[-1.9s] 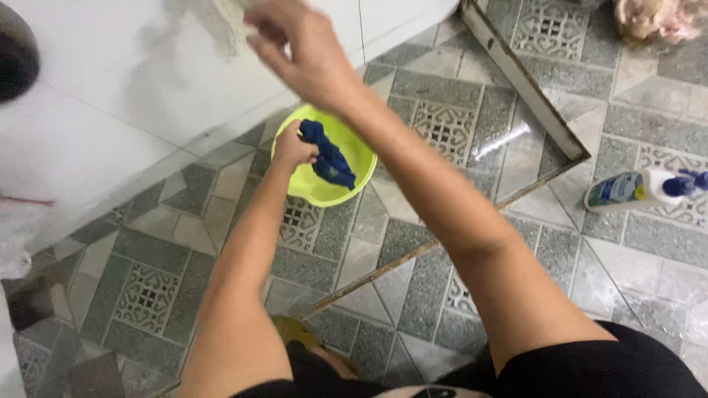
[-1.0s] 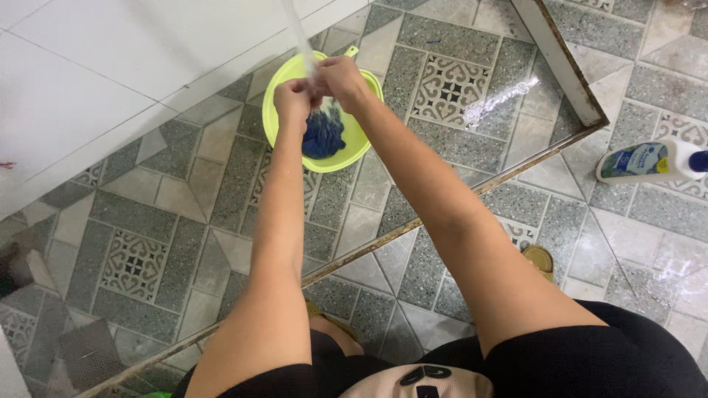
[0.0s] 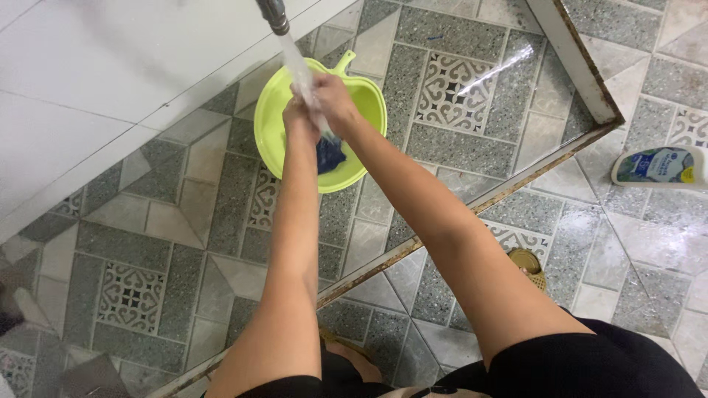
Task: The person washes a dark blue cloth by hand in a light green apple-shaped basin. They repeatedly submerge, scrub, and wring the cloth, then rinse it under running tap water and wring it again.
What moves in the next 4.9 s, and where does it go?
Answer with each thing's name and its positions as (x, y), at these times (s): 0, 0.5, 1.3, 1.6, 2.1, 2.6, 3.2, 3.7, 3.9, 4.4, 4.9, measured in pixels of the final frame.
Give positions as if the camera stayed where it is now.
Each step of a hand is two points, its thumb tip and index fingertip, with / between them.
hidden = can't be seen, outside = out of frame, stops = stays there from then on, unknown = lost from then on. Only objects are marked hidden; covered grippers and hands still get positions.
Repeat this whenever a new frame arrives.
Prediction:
dark blue cloth: (329, 154) (329, 154) (321, 148) (322, 145) (327, 147) (292, 131) (312, 135) (317, 119) (310, 111) (326, 137) (327, 136)
left hand: (296, 85)/(312, 88) (303, 102)/(319, 91) (332, 143)/(328, 131) (344, 163)/(322, 148) (313, 139)/(312, 126) (293, 109)/(298, 104) (295, 123)/(307, 103) (270, 111)/(271, 97) (272, 111)/(269, 103) (295, 147)/(293, 138) (303, 152)/(292, 124)
right hand: (297, 89)/(296, 89) (295, 107)/(300, 103) (317, 104)/(316, 107) (319, 104)/(312, 107) (317, 101)/(311, 102) (317, 96)/(310, 96) (344, 123)/(346, 110) (358, 96)/(362, 77) (358, 97)/(361, 85) (362, 143)/(362, 140) (356, 165)/(362, 156)

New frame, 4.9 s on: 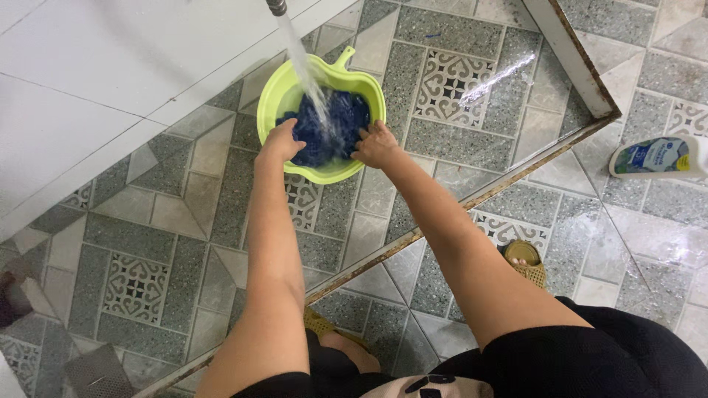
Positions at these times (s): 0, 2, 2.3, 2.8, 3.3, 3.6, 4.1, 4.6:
dark blue cloth: (326, 128) (324, 130) (324, 130) (324, 130) (324, 130) (462, 109) (436, 119) (433, 129)
light green apple-shaped basin: (321, 119) (319, 115) (319, 120) (355, 101) (433, 90) (465, 102) (472, 105) (472, 105)
left hand: (303, 145)/(291, 118) (287, 146)/(261, 146) (286, 157)/(279, 157) (326, 148)/(318, 135) (399, 135)/(394, 123) (429, 140)/(420, 124) (455, 159)/(447, 135) (452, 159)/(440, 159)
right hand: (356, 158)/(362, 150) outside (331, 75)/(327, 25) (390, 151)/(388, 145) (465, 136)/(463, 134) (482, 129)/(478, 129) (452, 148)/(445, 145) (463, 129)/(464, 121)

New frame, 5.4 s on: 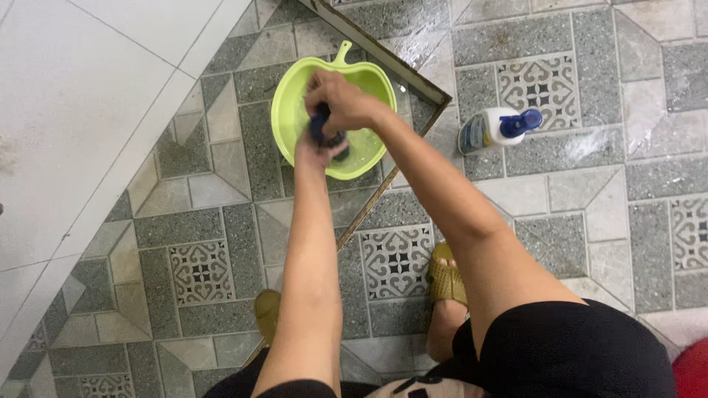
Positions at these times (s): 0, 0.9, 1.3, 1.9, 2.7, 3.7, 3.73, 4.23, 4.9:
dark blue cloth: (325, 128) (332, 111) (332, 117) (319, 116) (337, 126) (321, 89) (319, 87) (329, 106) (344, 116)
left hand: (313, 121)/(323, 115) (297, 82)/(316, 100) (334, 125)/(325, 115) (311, 117)/(329, 114) (310, 105)/(334, 106) (271, 77)/(270, 64) (266, 75)/(267, 63) (295, 101)/(303, 91) (336, 158)/(333, 153)
right hand: (330, 132)/(322, 116) (335, 84)/(344, 89) (366, 132)/(363, 115) (317, 151)/(317, 126) (343, 83)/(353, 94) (343, 39)/(359, 48) (349, 32)/(361, 41) (379, 75)/(383, 71) (354, 150)/(358, 141)

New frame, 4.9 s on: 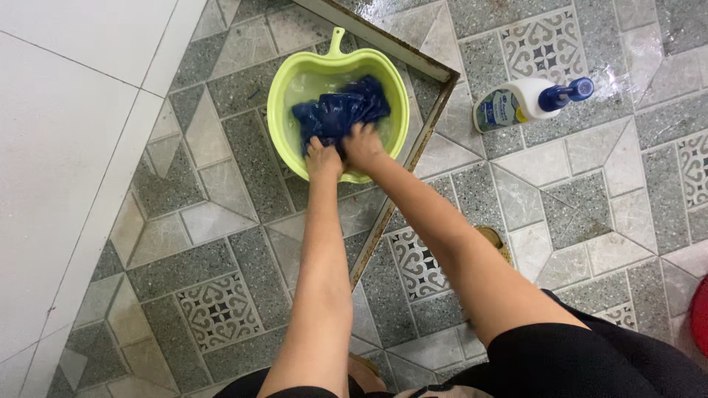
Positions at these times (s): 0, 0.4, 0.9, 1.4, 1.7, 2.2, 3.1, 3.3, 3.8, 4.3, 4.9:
dark blue cloth: (340, 114) (345, 122) (326, 60) (336, 122) (331, 115) (334, 117) (325, 117) (341, 106) (329, 107) (331, 116) (332, 120)
left hand: (338, 159)/(332, 154) (322, 139)/(315, 135) (325, 39)/(318, 27) (302, 114)/(299, 93) (328, 125)/(317, 114) (316, 110)/(332, 104) (291, 110)/(314, 101) (311, 115)/(308, 104) (311, 122)/(287, 108) (317, 139)/(311, 135) (313, 117)/(329, 112)
right hand: (356, 148)/(357, 138) (357, 146)/(360, 132) (313, 84)/outside (342, 99)/(352, 87) (366, 123)/(359, 98) (338, 141)/(335, 124) (336, 77)/(342, 91) (352, 97)/(368, 59) (365, 113)/(360, 94) (358, 146)/(357, 134) (319, 167)/(319, 148)

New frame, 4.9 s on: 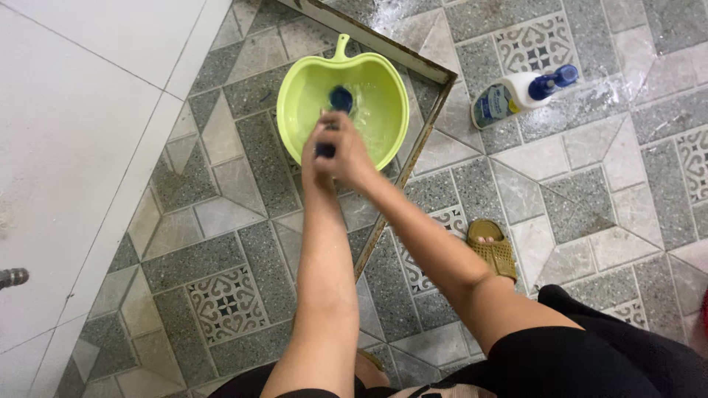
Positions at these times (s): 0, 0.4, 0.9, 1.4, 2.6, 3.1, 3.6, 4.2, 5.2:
dark blue cloth: (334, 122) (331, 128) (342, 121) (342, 135) (328, 121) (332, 127) (347, 107) (340, 122) (319, 133)
left hand: (317, 119)/(332, 115) (300, 114)/(327, 114) (303, 113)/(318, 114) (301, 118)/(280, 93) (305, 123)/(332, 128) (309, 118)/(326, 116) (328, 103)/(334, 99) (301, 122)/(288, 105) (318, 126)/(329, 121)
right hand: (322, 166)/(322, 148) (325, 129)/(334, 134) (360, 79)/(367, 105) (371, 115)/(375, 118) (313, 152)/(323, 145) (339, 92)/(344, 106) (358, 99)/(352, 84) (380, 96)/(383, 73) (332, 157)/(333, 142)

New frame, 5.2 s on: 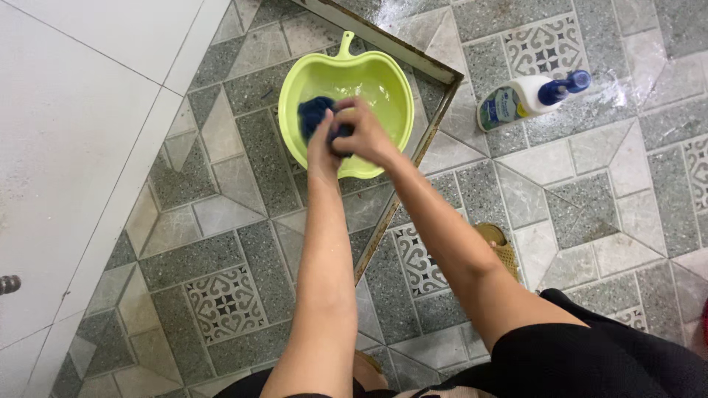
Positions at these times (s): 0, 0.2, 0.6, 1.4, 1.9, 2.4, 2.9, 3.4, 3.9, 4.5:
dark blue cloth: (324, 122) (328, 129) (328, 119) (336, 128) (334, 122) (328, 129) (324, 116) (348, 115) (335, 126) (327, 119)
left hand: (323, 115)/(334, 109) (308, 112)/(329, 118) (293, 113)/(312, 115) (337, 130)/(330, 130) (328, 121)/(330, 127) (311, 109)/(328, 114) (300, 109)/(318, 101) (362, 101)/(346, 87) (346, 147)/(341, 127) (323, 117)/(333, 118)
right hand: (337, 146)/(339, 130) (317, 167)/(321, 154) (340, 102)/(344, 111) (380, 120)/(369, 106) (367, 129)/(370, 124) (319, 166)/(320, 149) (334, 91)/(342, 92) (371, 102)/(365, 74) (373, 127)/(367, 108) (347, 139)/(346, 125)

